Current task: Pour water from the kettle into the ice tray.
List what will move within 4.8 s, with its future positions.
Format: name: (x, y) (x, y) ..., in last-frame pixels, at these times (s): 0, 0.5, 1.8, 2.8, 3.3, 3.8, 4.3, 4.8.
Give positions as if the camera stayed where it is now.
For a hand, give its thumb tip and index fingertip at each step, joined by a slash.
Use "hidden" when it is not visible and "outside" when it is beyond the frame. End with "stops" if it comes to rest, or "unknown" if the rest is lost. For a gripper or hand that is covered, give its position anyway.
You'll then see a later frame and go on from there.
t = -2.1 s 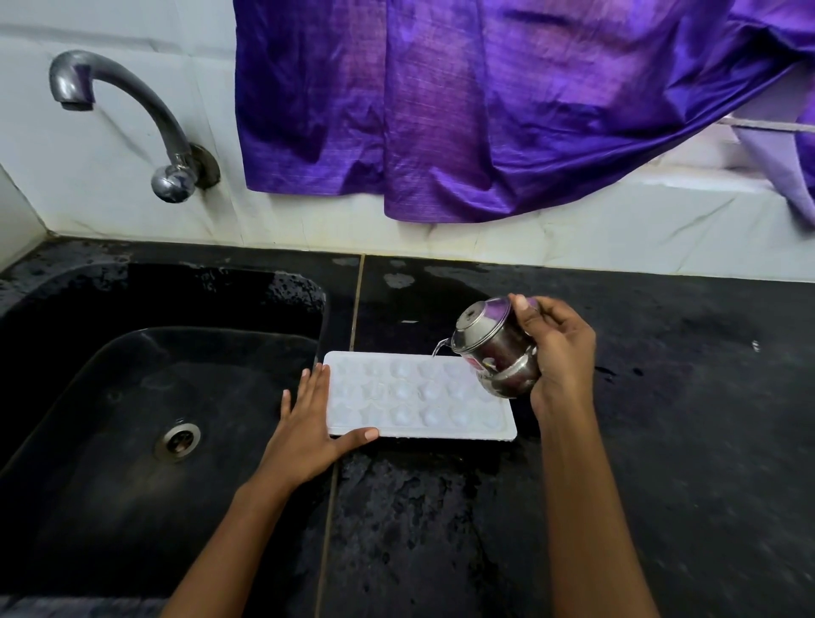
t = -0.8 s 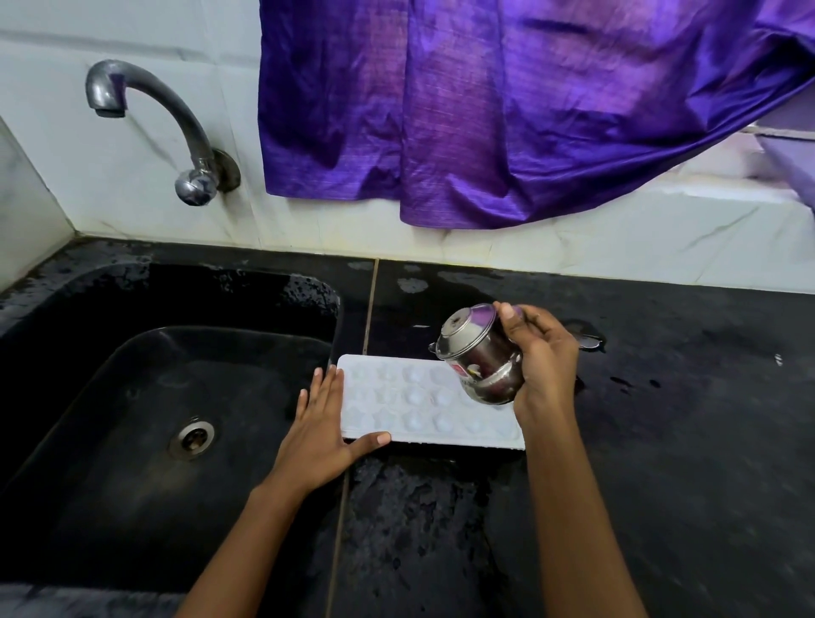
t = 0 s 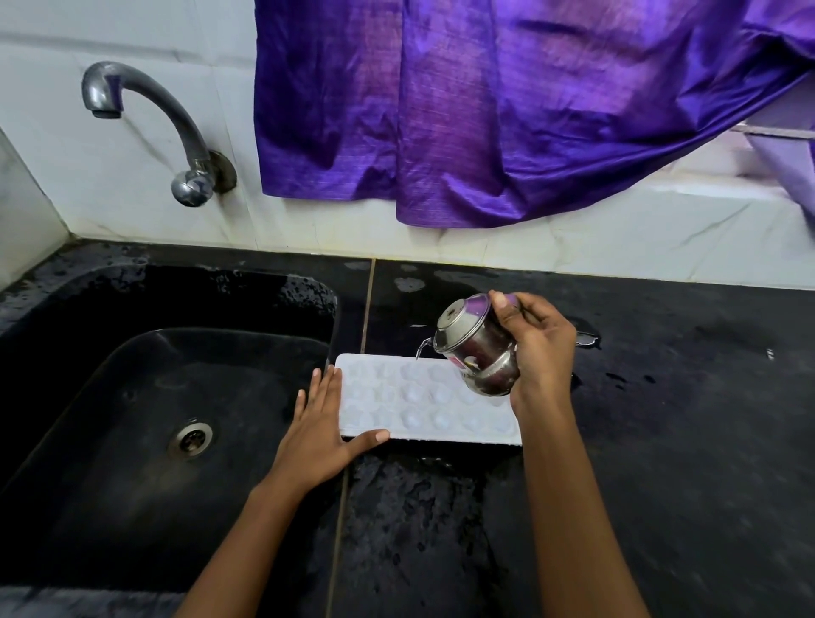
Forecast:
small steel kettle with lid: (479, 343) (477, 345) (440, 346) (432, 341) (410, 341) (408, 331) (411, 333) (505, 343)
right hand: (490, 295)/(496, 299) (489, 296)/(495, 300) (448, 298)/(452, 303) (454, 294)/(459, 295) (420, 293)/(421, 297) (413, 282)/(419, 284) (424, 282)/(428, 286) (537, 295)/(538, 298)

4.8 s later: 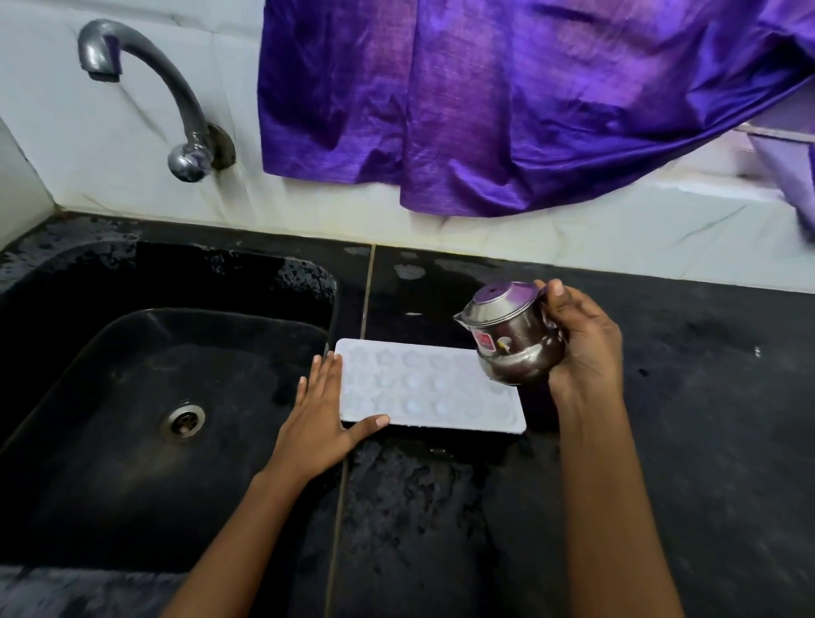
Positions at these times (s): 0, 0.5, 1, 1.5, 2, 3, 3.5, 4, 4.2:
small steel kettle with lid: (512, 333) (578, 369) (590, 375) (584, 369) (585, 367) (552, 363) (557, 357) stops
right hand: (547, 285)/(547, 288) (602, 320)/(607, 322) (613, 324)/(621, 324) (602, 320)/(614, 317) (605, 318)/(615, 317) (566, 314)/(574, 313) (572, 308)/(584, 307) stops

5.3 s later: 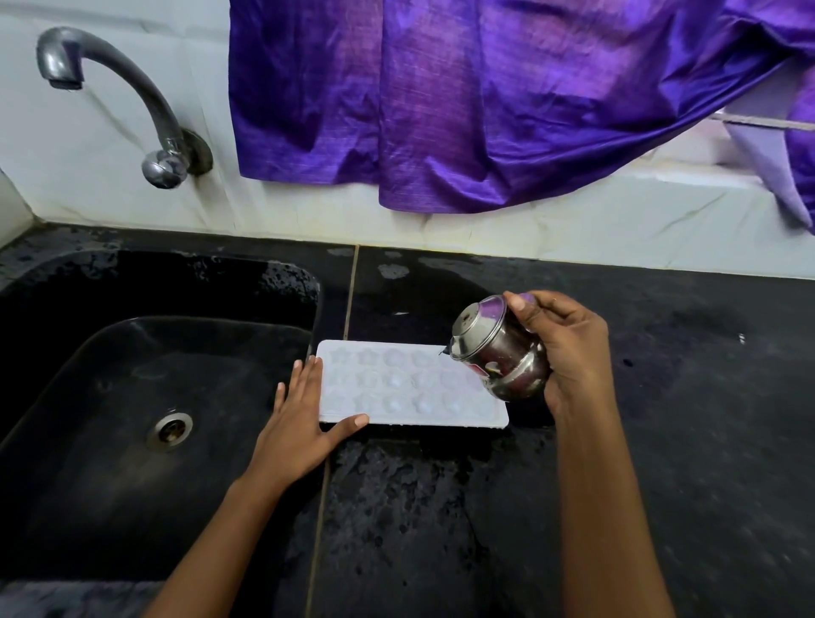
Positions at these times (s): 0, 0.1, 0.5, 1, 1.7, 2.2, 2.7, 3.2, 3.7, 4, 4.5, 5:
small steel kettle with lid: (498, 347) (498, 346) (496, 343) (493, 348) (464, 351) (461, 346) (462, 342) (459, 348) (430, 347) (417, 349) (417, 341) (419, 337)
right hand: (506, 299)/(516, 296) (506, 298)/(517, 294) (504, 292)/(516, 291) (508, 300)/(515, 296) (473, 303)/(480, 302) (463, 300)/(472, 297) (464, 295)/(475, 292) (465, 300)/(473, 298) (437, 299)/(443, 298) (417, 304)/(424, 301) (413, 294)/(421, 290) (419, 290)/(429, 287)

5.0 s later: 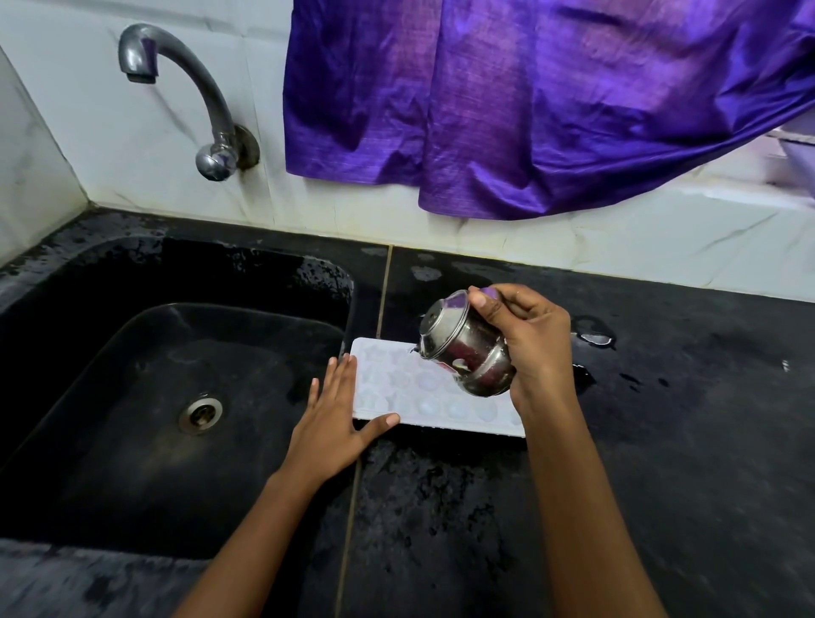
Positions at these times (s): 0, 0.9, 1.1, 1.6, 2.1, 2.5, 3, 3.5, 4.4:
small steel kettle with lid: (465, 342) (434, 346) (430, 344) (433, 333) (440, 337) (531, 352) (605, 394) (608, 390) (619, 389)
right hand: (466, 294)/(479, 292) (436, 301)/(443, 299) (428, 299)/(438, 294) (431, 287)/(441, 282) (447, 289)/(457, 287) (559, 305)/(560, 303) (625, 349)/(626, 345) (618, 345)/(622, 340) (637, 344)/(641, 338)

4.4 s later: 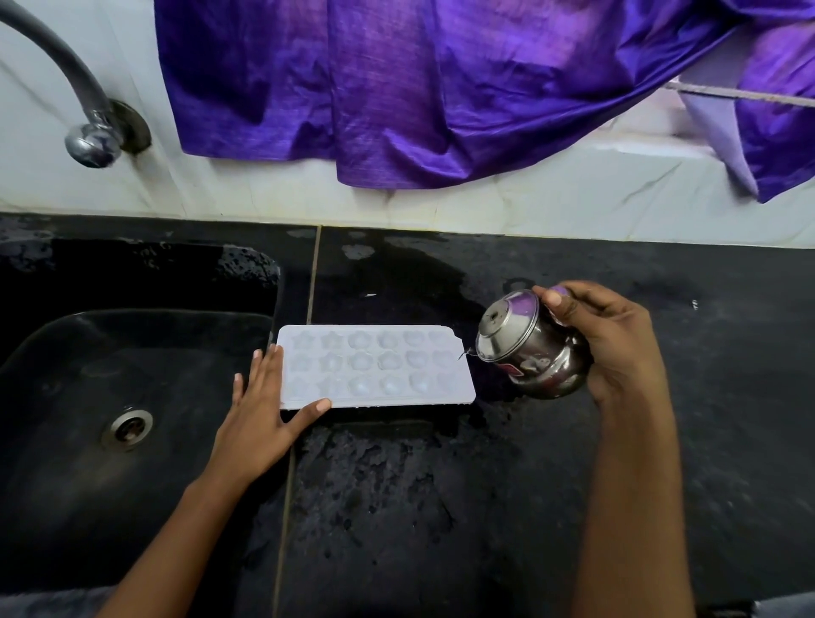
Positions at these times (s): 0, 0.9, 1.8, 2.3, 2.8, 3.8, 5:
small steel kettle with lid: (531, 344) (496, 340) (504, 331) (499, 333) (469, 337) (454, 332) (442, 332)
right hand: (544, 299)/(548, 292) (503, 296)/(508, 285) (508, 286)/(516, 270) (507, 287)/(516, 276) (478, 293)/(481, 283) (450, 292)/(456, 279) (452, 288)/(456, 281)

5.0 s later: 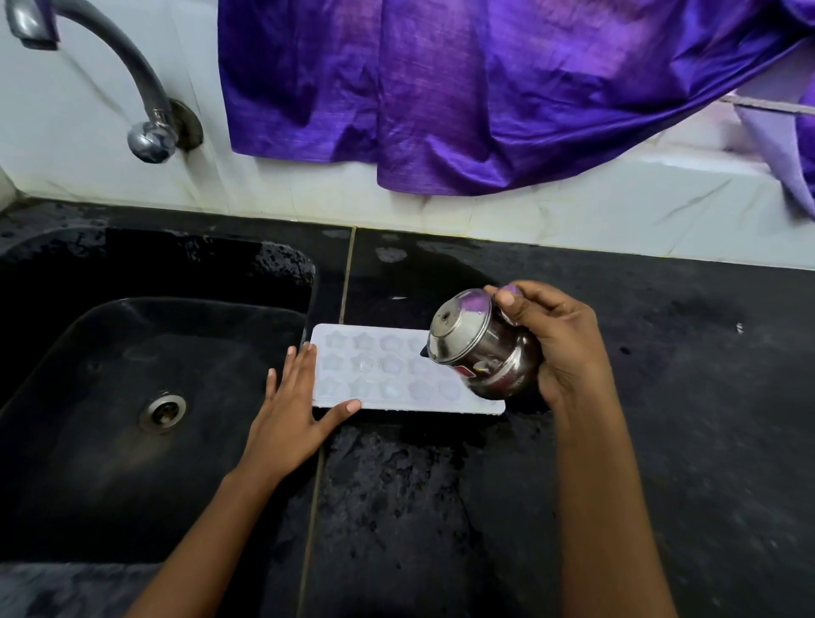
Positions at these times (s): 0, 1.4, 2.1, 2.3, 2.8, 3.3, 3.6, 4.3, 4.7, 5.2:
small steel kettle with lid: (481, 343) (455, 336) (454, 341) (444, 340) (422, 344) (417, 339) (419, 332) (418, 337) (412, 340) (382, 344)
right hand: (495, 299)/(499, 292) (445, 297)/(452, 285) (460, 298)/(467, 289) (455, 297)/(459, 290) (411, 306)/(420, 297) (405, 301)/(413, 290) (406, 293)/(415, 280) (407, 297)/(416, 286) (411, 295)/(420, 288) (365, 305)/(373, 294)

